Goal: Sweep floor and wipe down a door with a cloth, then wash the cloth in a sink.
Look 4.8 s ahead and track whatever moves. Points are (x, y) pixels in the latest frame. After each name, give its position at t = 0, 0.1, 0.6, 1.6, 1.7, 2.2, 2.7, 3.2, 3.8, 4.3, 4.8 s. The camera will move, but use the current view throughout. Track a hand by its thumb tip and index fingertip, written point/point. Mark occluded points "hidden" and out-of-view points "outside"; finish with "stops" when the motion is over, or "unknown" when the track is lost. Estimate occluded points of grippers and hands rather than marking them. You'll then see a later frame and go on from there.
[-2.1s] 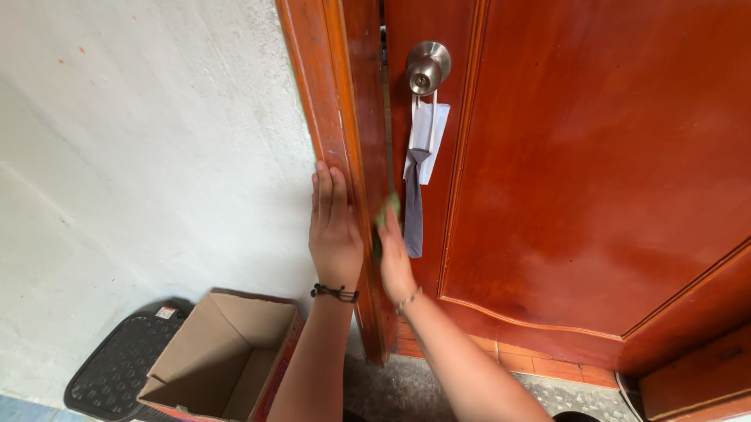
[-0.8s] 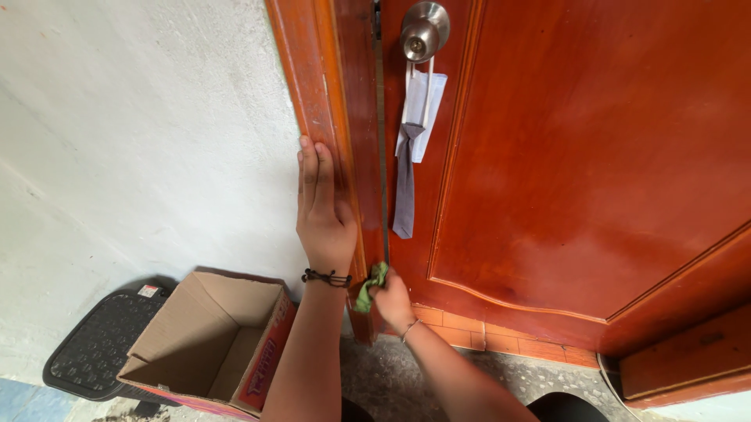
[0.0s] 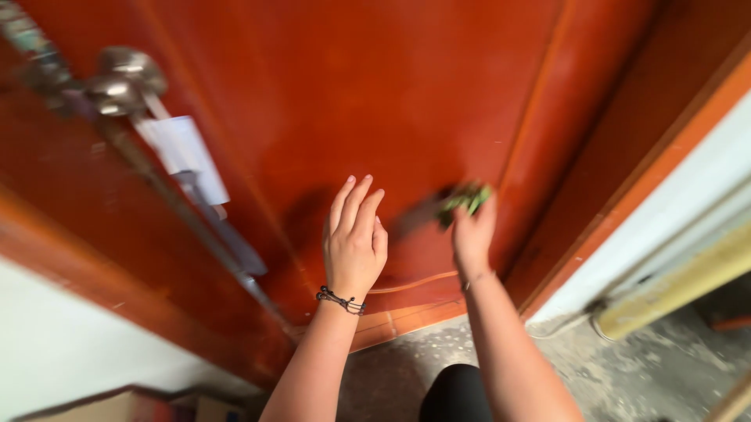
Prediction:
green cloth: (464, 200) (528, 144) (529, 168) (520, 148) (503, 165) (306, 199) (183, 169) (161, 152) (138, 164) (210, 199) (228, 93)
red wooden door: (370, 141) (370, 141) (367, 132) (367, 113) (372, 114) (376, 115) (363, 111) (352, 111) (320, 96) (320, 140) (320, 140)
left hand: (372, 218)/(377, 192) (398, 216)/(405, 193) (430, 214)/(438, 197) (361, 174)/(367, 154) (316, 155)/(318, 132) (144, 89)/(102, 63) (120, 111)/(105, 71) (127, 119)/(118, 73) (108, 122)/(92, 90) (117, 153)/(68, 108) (187, 238)/(155, 207)
right hand: (456, 206)/(470, 182) (498, 160)/(533, 127) (493, 193)/(521, 157) (503, 169)/(525, 136) (495, 178)/(508, 157) (287, 161)/(297, 172) (99, 79)/(98, 67) (108, 81)/(116, 75) (90, 91)/(94, 83) (164, 119)/(189, 119) (238, 147)/(188, 113)

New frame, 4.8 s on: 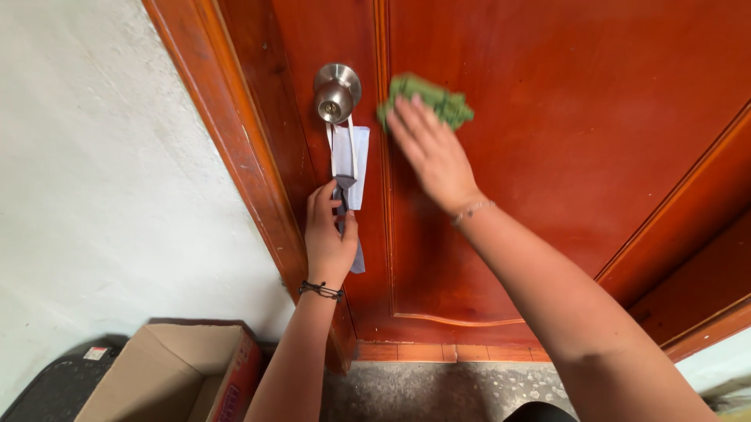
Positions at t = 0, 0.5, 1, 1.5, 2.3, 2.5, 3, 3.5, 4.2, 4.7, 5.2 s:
green cloth: (427, 101) (367, 32) (386, 143) (391, 238) (375, 315) (378, 329) (378, 327) (357, 329) (382, 334) (436, 331) (413, 329)
left hand: (349, 211)/(335, 180) (333, 117)/(318, 76) (341, 104)/(335, 80) (341, 161)/(346, 129) (357, 271)/(357, 254) (358, 273)/(360, 256) (350, 286)/(358, 266) (342, 336)/(345, 307) (360, 338)/(360, 319) (386, 332)/(390, 317) (383, 332)/(390, 318)
right hand: (415, 146)/(393, 111) (363, 82)/(337, 39) (367, 175)/(353, 155) (393, 263)/(374, 244) (373, 336)/(363, 328) (374, 346)/(365, 339) (370, 345)/(366, 340) (351, 344)/(354, 326) (385, 340)/(387, 325) (439, 342)/(438, 327) (418, 339)/(414, 324)

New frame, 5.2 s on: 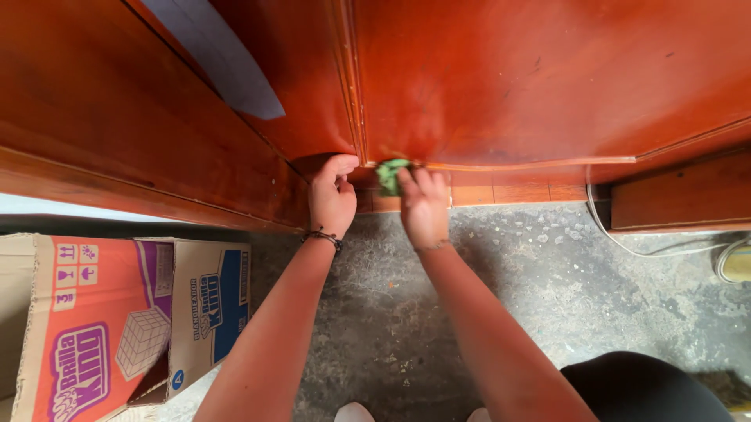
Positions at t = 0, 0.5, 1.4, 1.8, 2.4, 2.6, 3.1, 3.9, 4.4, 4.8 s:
green cloth: (393, 176) (363, 158) (360, 147) (353, 105) (366, 102) (363, 155) (396, 172) (462, 159) (440, 166) (524, 170)
left hand: (344, 182)/(355, 159) (345, 181)/(352, 160) (346, 154)/(355, 162) (381, 112)/(347, 92) (378, 95)/(337, 80) (376, 156)/(350, 142) (390, 161)/(387, 162) (390, 161)/(390, 163) (384, 166)/(381, 172) (396, 165)/(403, 173)
right hand: (400, 189)/(395, 168) (370, 171)/(376, 155) (362, 165)/(379, 150) (396, 192)/(395, 161) (402, 190)/(397, 162) (403, 189)/(396, 162) (399, 182)/(410, 166) (457, 168)/(470, 158) (435, 177)/(439, 163) (515, 175)/(536, 166)

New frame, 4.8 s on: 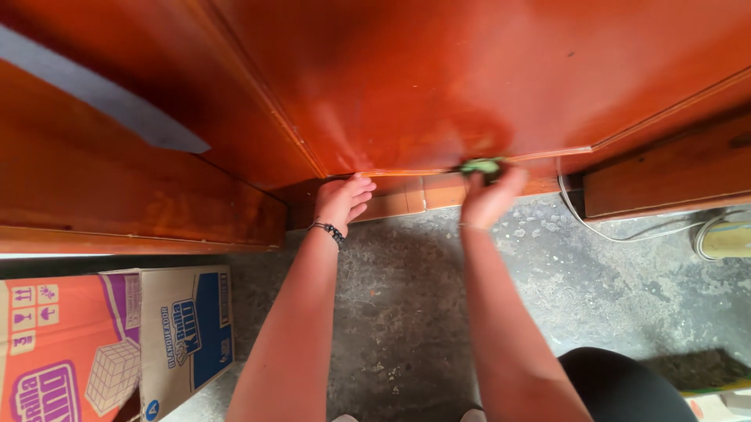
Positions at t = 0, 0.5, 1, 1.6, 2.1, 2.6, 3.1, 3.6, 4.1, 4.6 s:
green cloth: (481, 169) (489, 167) (405, 174) (395, 162) (470, 150) (502, 130) (604, 100) (587, 129) outside (589, 156)
right hand: (474, 175)/(492, 164) (487, 168)/(508, 164) (417, 179)/(444, 163) (402, 173)/(430, 152) (449, 156)/(480, 143) (465, 152)/(503, 122) (531, 118)/(627, 84) (535, 146)/(610, 120) (689, 79)/outside (583, 154)/(606, 152)

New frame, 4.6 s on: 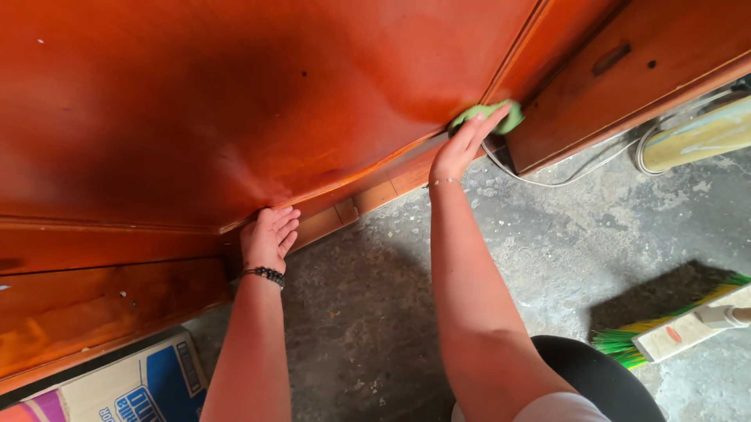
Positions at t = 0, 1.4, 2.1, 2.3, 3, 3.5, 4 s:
green cloth: (488, 117) (403, 163) (333, 198) (254, 228) (269, 228) (323, 202) (388, 170)
left hand: (274, 208)/(288, 210) (275, 207)/(281, 218) (226, 225)/(225, 235) (228, 221)/(224, 232) (230, 223)/(225, 241) stops
right hand: (478, 118)/(506, 106) (406, 159)/(417, 160) (341, 186)/(350, 189) (272, 213)/(280, 198) (284, 217)/(284, 207) (339, 185)/(339, 179) (405, 154)/(405, 143)

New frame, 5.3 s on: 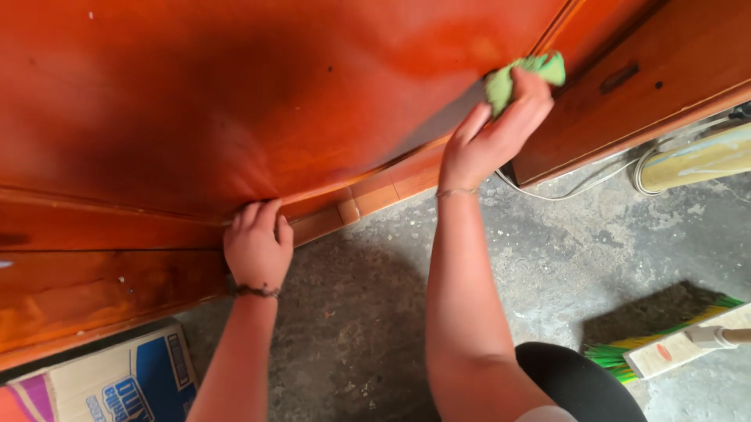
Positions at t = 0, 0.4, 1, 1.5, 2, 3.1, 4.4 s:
green cloth: (523, 80) (480, 135) (543, 86) outside hidden outside hidden
left hand: (283, 220)/(279, 206) (285, 223)/(279, 201) (282, 213)/(281, 199) (283, 220)/(280, 204) (282, 217)/(281, 203) (202, 210)/(271, 163) unknown
right hand: (492, 113)/(518, 74) (481, 131)/(494, 116) (541, 70)/(563, 60) outside unknown

